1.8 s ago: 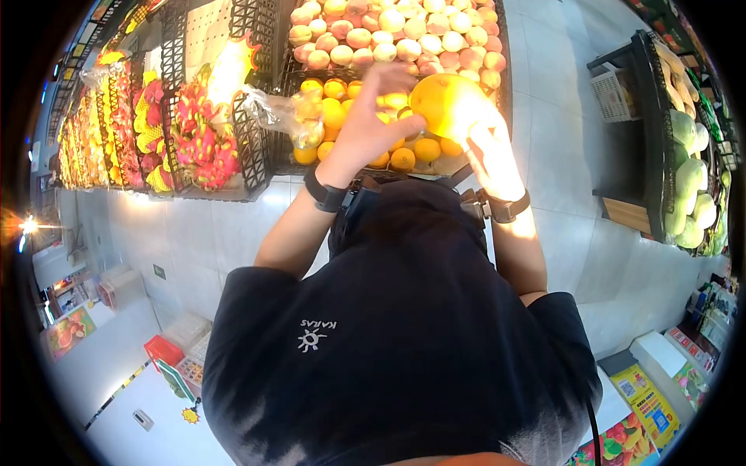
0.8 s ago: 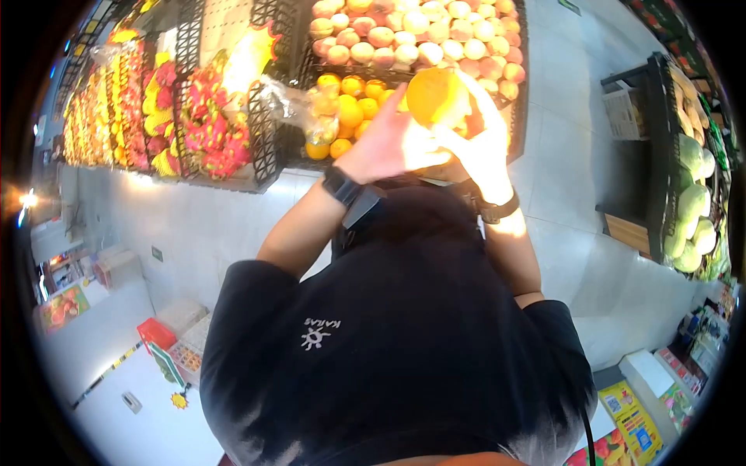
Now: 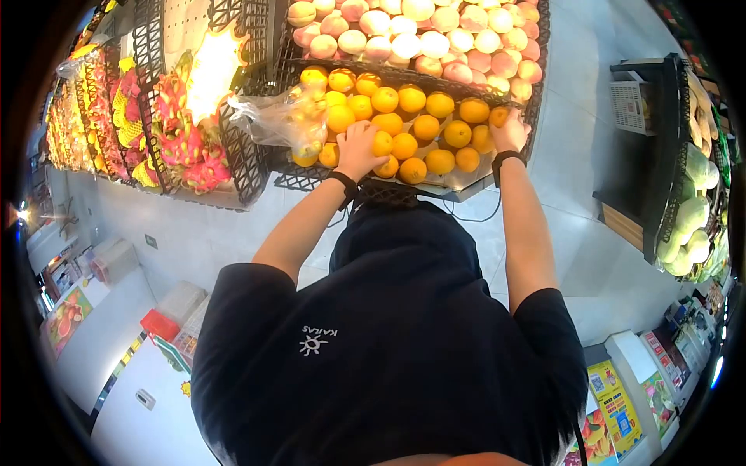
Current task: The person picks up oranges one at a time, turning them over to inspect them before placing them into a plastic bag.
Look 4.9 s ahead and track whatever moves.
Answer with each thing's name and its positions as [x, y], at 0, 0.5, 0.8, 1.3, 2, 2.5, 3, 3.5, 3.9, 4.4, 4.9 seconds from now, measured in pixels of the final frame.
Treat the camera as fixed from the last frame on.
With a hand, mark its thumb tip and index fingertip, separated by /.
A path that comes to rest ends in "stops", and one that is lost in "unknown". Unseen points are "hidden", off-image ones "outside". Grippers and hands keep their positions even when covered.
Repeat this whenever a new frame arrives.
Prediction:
orange: [358, 149] [404, 128] [411, 167] [396, 206] [349, 246] [325, 259] [341, 211] [473, 148] [481, 129] stops
left hand: [386, 154]/[378, 126] [389, 122]/[404, 107] [372, 154]/[436, 157] [402, 271]/[409, 203] [318, 267]/[295, 221] [315, 332]/[234, 348] [231, 229]/[332, 206] [378, 167]/[375, 138] [408, 155]/[407, 127] [405, 151]/[405, 128] [405, 147]/[413, 135]
right hand: [491, 122]/[509, 107] [420, 163]/[446, 111] [420, 210]/[430, 143] [423, 243]/[406, 217] [341, 335]/[339, 247] [278, 322]/[258, 276] [300, 314]/[327, 249] [457, 155]/[482, 138] [474, 138]/[487, 121] [468, 135]/[485, 112] [458, 169]/[486, 150]

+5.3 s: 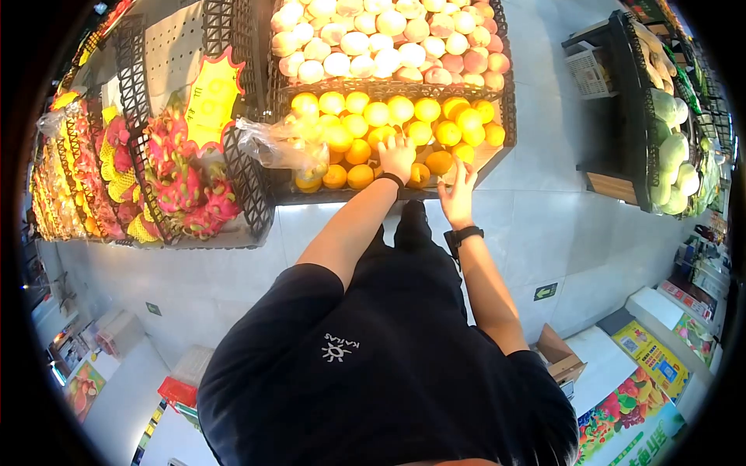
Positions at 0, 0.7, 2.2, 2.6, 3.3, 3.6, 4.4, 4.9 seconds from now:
orange: [397, 144] [426, 193] [429, 211] [456, 202] [457, 149] [464, 147] [492, 161] hidden
orange: [360, 176] [360, 176] [360, 176] [360, 176] [360, 176] [361, 174] [389, 177] [429, 189]
left hand: [406, 150]/[407, 142] [413, 214]/[417, 154] [420, 249]/[434, 184] [442, 232]/[456, 166] [385, 164]/[376, 149] [372, 177]/[362, 160] [402, 182]/[378, 173] [406, 227]/[390, 165]
right hand: [442, 181]/[457, 153] [430, 231]/[437, 165] [408, 274]/[506, 222] [436, 247]/[489, 168] [454, 157]/[462, 132] [461, 153]/[466, 131] [437, 181]/[424, 144] [466, 209]/[437, 165]

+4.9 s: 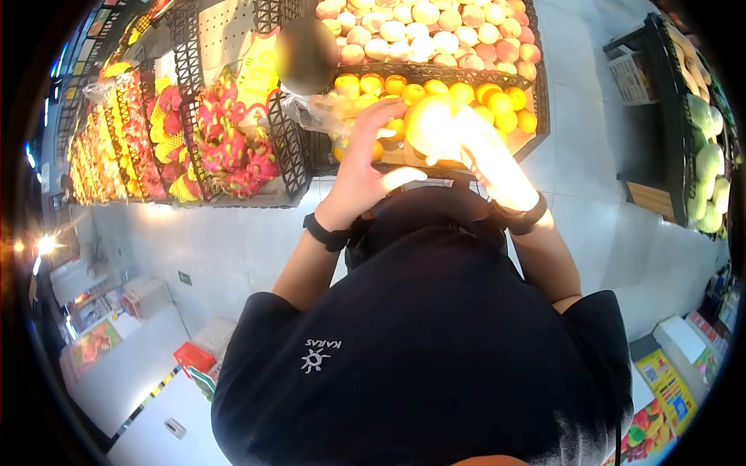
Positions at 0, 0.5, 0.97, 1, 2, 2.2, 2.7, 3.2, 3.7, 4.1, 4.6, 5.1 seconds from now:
orange: [435, 126] [341, 122] [354, 142] [354, 144] [378, 164] [357, 173] [306, 198] [271, 229] [265, 215] [258, 211] [282, 186] [367, 152]
left hand: [417, 168]/[401, 105] [311, 113]/[366, 97] [315, 119]/[371, 114] [318, 124]/[370, 113] [369, 170]/[375, 126] [345, 188]/[352, 137] [295, 222]/[295, 164] [268, 261]/[238, 206] [258, 253]/[207, 192] [236, 256]/[207, 205] [235, 221]/[242, 172] [346, 133]/[360, 131]
right hand: [461, 132]/[439, 101] [386, 128]/[417, 78] [346, 172]/[359, 106] [346, 174]/[359, 109] [369, 186]/[380, 147] [351, 196]/[361, 156] [303, 226]/[303, 182] [271, 253]/[267, 217] [260, 233]/[255, 199] [258, 228]/[250, 196] [277, 210]/[284, 161] [347, 166]/[358, 137]

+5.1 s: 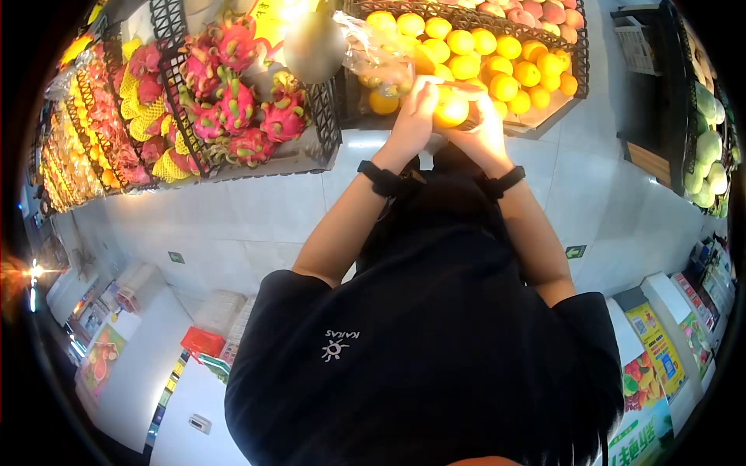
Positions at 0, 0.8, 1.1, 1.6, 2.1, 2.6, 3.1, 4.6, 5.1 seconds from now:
orange: hidden [499, 108] [501, 107] [503, 108] [518, 110] [559, 125] [532, 130] [514, 114] [502, 110]
left hand: [433, 83]/[444, 81] [419, 103]/[414, 107] [422, 110]/[413, 110] [439, 117]/[426, 117] [458, 114]/[446, 120] [566, 154]/[563, 88] [513, 132]/[525, 122] [418, 113]/[404, 99] [415, 101]/[413, 84]
right hand: [431, 123]/[450, 89] [460, 106]/[463, 89] [495, 116]/[491, 98] [504, 112]/[489, 106] [519, 122]/[517, 95] [590, 102]/[556, 105] [527, 168]/[539, 86] [506, 118]/[521, 101] [498, 119]/[511, 95]

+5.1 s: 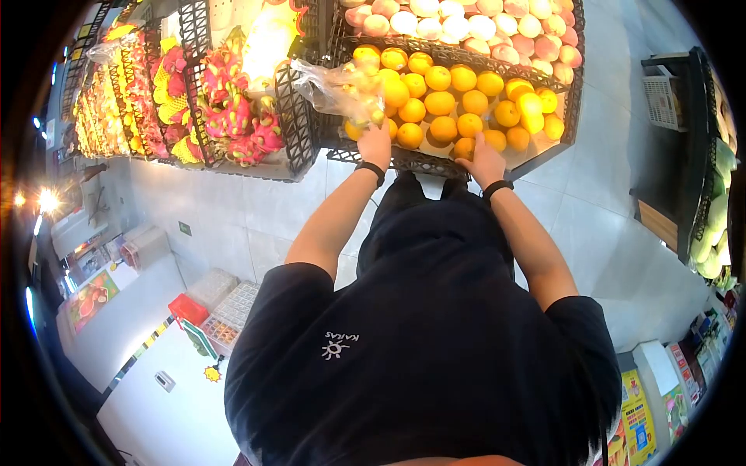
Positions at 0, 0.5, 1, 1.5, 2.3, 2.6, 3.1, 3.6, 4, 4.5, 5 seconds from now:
orange: [385, 129] [387, 133] [400, 125] [404, 150] [458, 171] [447, 153] [432, 134] [384, 127] hidden hidden hidden
orange: [356, 128] [356, 128] [356, 128] [356, 128] [356, 128] [356, 128] [359, 128] [360, 130] [352, 136] [328, 148] [407, 164]
clear plastic bag of fruit: [342, 91] [342, 91] [342, 91] [342, 91] [342, 91] [342, 91] [342, 91] [342, 91] [352, 102] [353, 95] [353, 95]
left hand: [381, 132]/[384, 117] [388, 139]/[385, 124] [381, 139]/[387, 118] [386, 178]/[369, 133] [413, 149]/[478, 148] [399, 147]/[438, 139] [359, 138]/[349, 122] [365, 131]/[358, 111] [349, 144]/[333, 122] [323, 160]/[323, 132] [390, 185]/[384, 132]
right hand: [458, 158]/[477, 135] [472, 160]/[489, 143] [428, 166]/[438, 123] [405, 172]/[419, 117] [467, 210]/[493, 129] [452, 185]/[463, 115] [420, 145]/[442, 119] [379, 133]/[390, 112] [372, 135]/[377, 112] [358, 161]/[352, 123] [416, 146]/[400, 140]

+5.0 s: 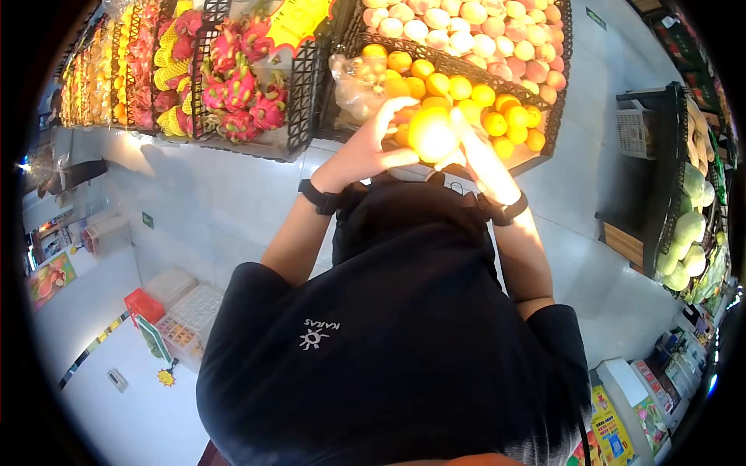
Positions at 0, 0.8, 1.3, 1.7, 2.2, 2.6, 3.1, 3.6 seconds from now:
orange: [434, 134] [426, 101] [359, 128] [346, 122] [350, 124] stops
left hand: [417, 150]/[416, 103] [398, 86]/[424, 102] [365, 140]/[364, 109] [356, 125]/[341, 109] [355, 132]/[354, 115] [352, 123]/[352, 119] [361, 127]/[355, 112] [353, 102]/[357, 79]
right hand: [454, 113]/[430, 113] [421, 115]/[435, 73] [370, 108]/[366, 144] [400, 140]/[400, 139] [460, 171]/[458, 167] [460, 178]/[461, 171] [459, 187]/[462, 179] [481, 256]/[478, 257]

